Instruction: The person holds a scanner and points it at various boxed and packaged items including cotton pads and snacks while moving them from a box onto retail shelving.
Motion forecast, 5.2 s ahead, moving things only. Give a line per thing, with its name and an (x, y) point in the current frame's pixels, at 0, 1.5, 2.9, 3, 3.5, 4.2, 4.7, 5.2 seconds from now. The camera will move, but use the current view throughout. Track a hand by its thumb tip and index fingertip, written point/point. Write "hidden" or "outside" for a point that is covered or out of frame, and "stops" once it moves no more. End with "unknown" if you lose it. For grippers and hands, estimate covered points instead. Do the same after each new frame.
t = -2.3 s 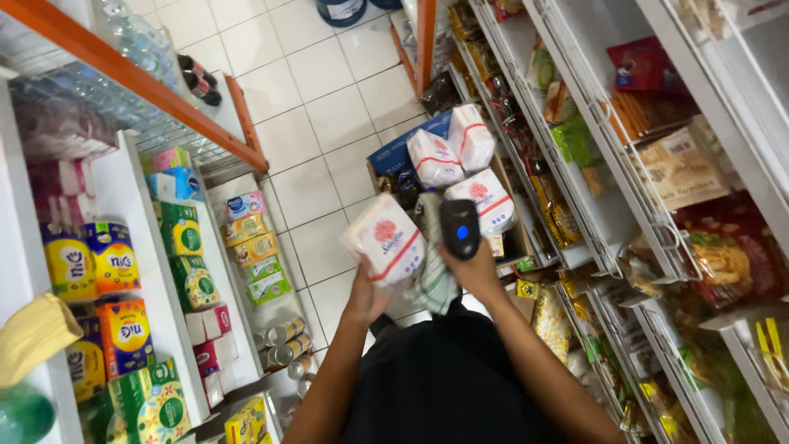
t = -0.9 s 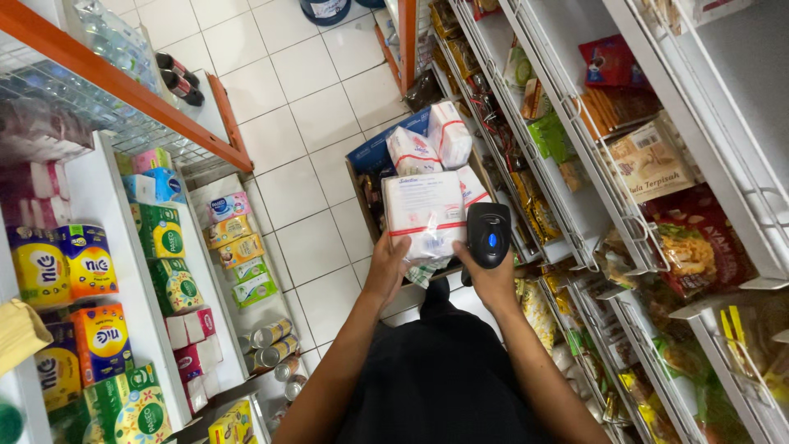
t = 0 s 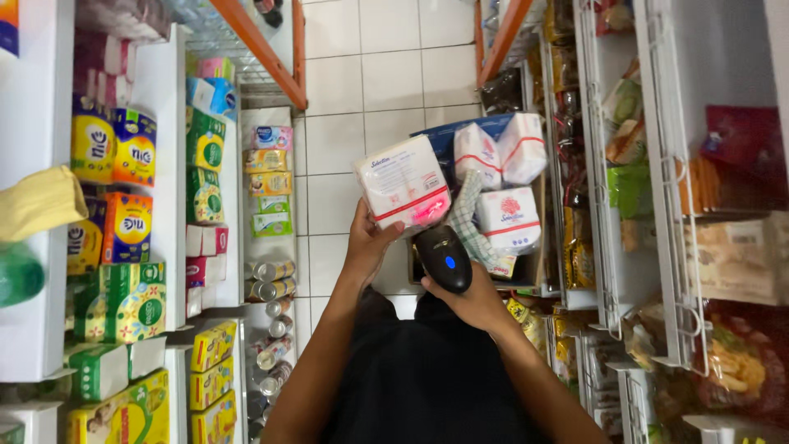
black handheld barcode scanner: (444, 258) outside hidden hidden hidden outside (427, 160) (462, 211)
green and white checked cloth: (472, 228) (472, 228) (472, 228) (472, 228) (472, 228) (472, 228) (472, 228) (460, 186)
white Selection cotton pad pack with red stripe: (404, 186) outside hidden hidden hidden hidden hidden hidden
left hand: (401, 225)/(383, 187) outside unknown
right hand: (425, 283)/(430, 273) (64, 26)/(75, 11) unknown

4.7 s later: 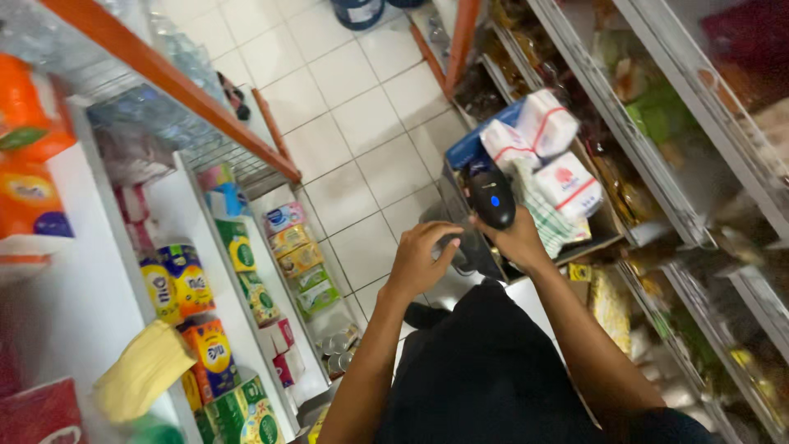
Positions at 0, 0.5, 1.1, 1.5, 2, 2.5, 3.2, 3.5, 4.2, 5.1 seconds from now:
black handheld barcode scanner: (492, 197) (535, 223) (632, 227) (675, 228) (706, 216) (648, 208) (585, 221) (587, 234) (607, 226) (632, 202)
green and white checked cloth: (542, 220) (536, 200) (639, 253) (627, 231) (638, 228) (597, 238) (558, 277) (561, 284) (581, 267) (565, 241)
white Selection cotton pad pack with red stripe: (567, 186) (567, 186) (567, 186) (585, 171) (573, 181) (574, 200) (512, 215) (521, 209) (550, 222) (505, 209)
left hand: (459, 243)/(460, 232) (519, 231)/(511, 221) (589, 235)/(592, 228) (596, 220)/(584, 188) (568, 224)/(568, 191) (535, 213)/(538, 195) (483, 230)/(479, 211) (533, 236)/(512, 215) (552, 238)/(534, 206) (493, 218)/(477, 210)
right hand: (475, 223)/(480, 212) (524, 244)/(526, 226) (611, 248)/(618, 236) (647, 246)/(652, 225) (675, 233)/(674, 209) (615, 230)/(623, 212) (560, 242)/(567, 229) (564, 252)/(575, 238) (585, 242)/(603, 216) (605, 218)/(591, 209)

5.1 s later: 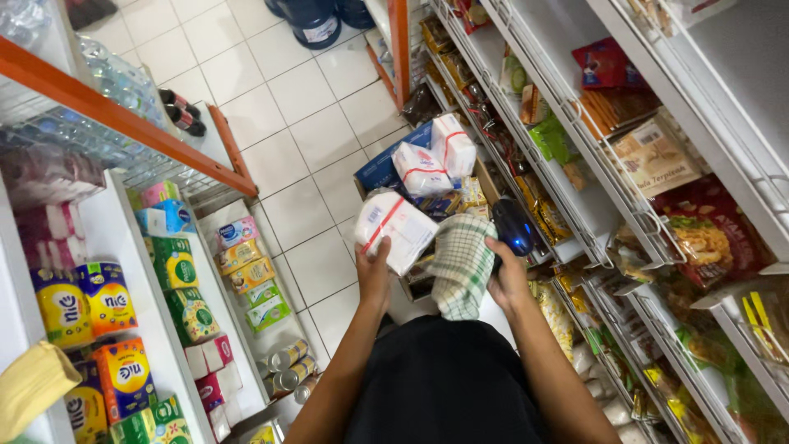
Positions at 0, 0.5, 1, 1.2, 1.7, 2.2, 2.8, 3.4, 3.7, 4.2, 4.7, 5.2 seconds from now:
black handheld barcode scanner: (513, 227) (477, 229) (466, 241) (443, 255) (392, 277) (331, 243) (173, 250) outside outside outside outside outside
green and white checked cloth: (461, 263) (443, 275) (441, 282) (431, 285) (420, 245) stops
white Selection cotton pad pack with red stripe: (396, 231) (413, 238) (411, 236) (406, 230) (343, 250) (247, 295) (22, 344) outside hidden hidden hidden hidden
left hand: (385, 239)/(375, 231) (392, 239)/(378, 222) (384, 236)/(381, 223) (384, 237)/(374, 223) (333, 260)/(321, 244) (261, 338)/(254, 312) (97, 383)/(40, 379) outside unknown
right hand: (487, 241)/(481, 232) (452, 248)/(459, 243) (447, 261)/(458, 242) (432, 283)/(438, 266) (389, 308)/(392, 296) (330, 252)/(326, 252) (164, 284)/(162, 254) outside outside outside outside outside

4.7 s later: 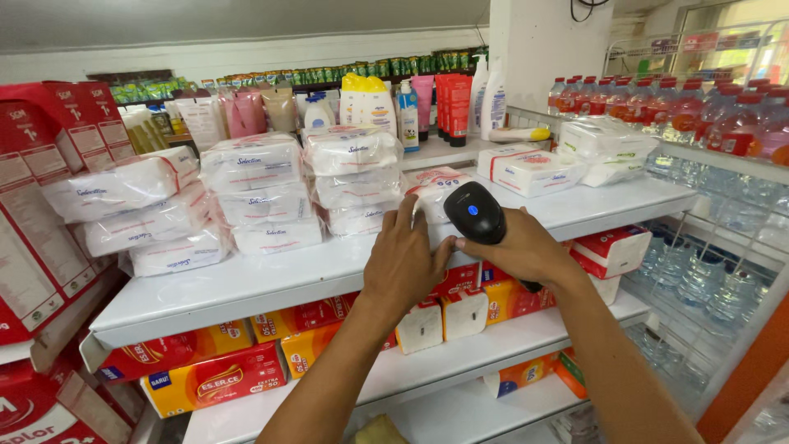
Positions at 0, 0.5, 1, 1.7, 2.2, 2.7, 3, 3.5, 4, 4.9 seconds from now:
black handheld barcode scanner: (475, 213) (508, 223) outside hidden outside hidden hidden hidden outside hidden
left hand: (451, 242)/(419, 216) (466, 254)/(462, 225) (597, 442)/(611, 421) outside outside outside outside outside outside outside
right hand: (458, 248)/(475, 243) (484, 256)/(498, 241) (637, 436)/(668, 394) outside outside unknown

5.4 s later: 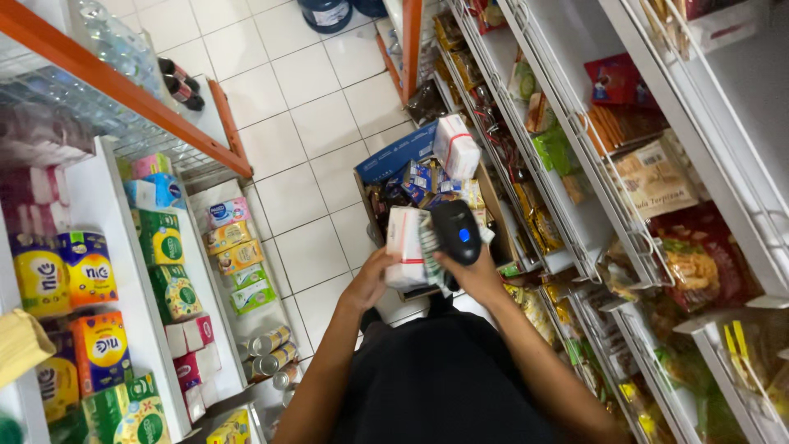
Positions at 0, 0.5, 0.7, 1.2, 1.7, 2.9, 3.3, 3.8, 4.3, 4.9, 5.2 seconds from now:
black handheld barcode scanner: (456, 231) (464, 232) (498, 216) (455, 236) (431, 258) (484, 202) (430, 238) (371, 262) (241, 254) (106, 217) outside
green and white checked cloth: (432, 247) (449, 262) (457, 237) (482, 220) (458, 225) (411, 243) stops
white Selection cotton pad pack with red stripe: (407, 248) (407, 250) (411, 254) (412, 244) (394, 220) (410, 209) (356, 202) (274, 228) (134, 294) outside outside
left hand: (399, 255)/(412, 242) (388, 259)/(397, 236) (402, 273)/(395, 236) (418, 263)/(412, 227) (382, 228)/(383, 216) (418, 240)/(378, 204) (379, 237)/(353, 205) (313, 256)/(279, 229) (227, 311)/(145, 309) (6, 365)/outside outside
right hand: (435, 256)/(441, 238) (441, 254)/(449, 241) (469, 238)/(478, 221) (441, 257)/(445, 237) (426, 276)/(424, 248) (456, 220)/(465, 203) (425, 271)/(427, 264) (373, 297)/(372, 284) (230, 304)/(227, 266) (92, 259)/(89, 235) outside

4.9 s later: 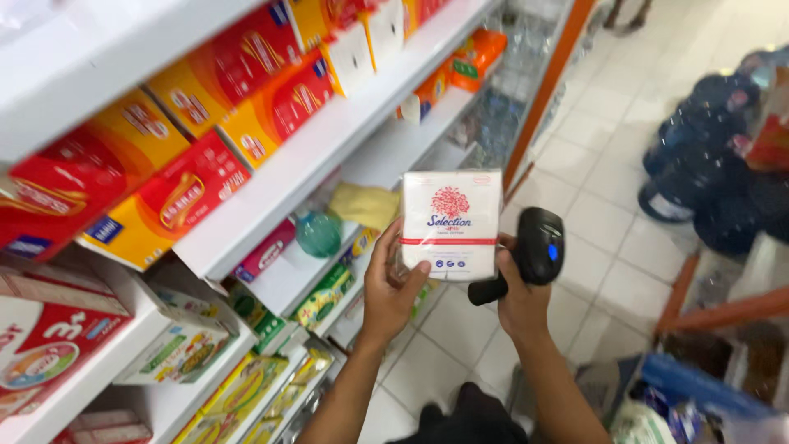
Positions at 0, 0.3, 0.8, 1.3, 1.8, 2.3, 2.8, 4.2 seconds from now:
black handheld barcode scanner: (539, 245) (560, 168) outside outside outside outside (651, 151) outside
green and white checked cloth: (641, 423) (641, 423) (641, 423) (641, 423) (641, 423) (641, 423) (641, 423) outside
white Selection cotton pad pack with red stripe: (451, 224) (478, 117) outside outside outside outside hidden hidden
left hand: (426, 264)/(402, 221) (455, 176)/(416, 134) outside outside outside outside (591, 171)/(603, 155) (673, 428)/(678, 440)
right hand: (502, 254)/(506, 236) (509, 174)/(530, 144) outside outside outside outside (610, 162)/(619, 139) outside

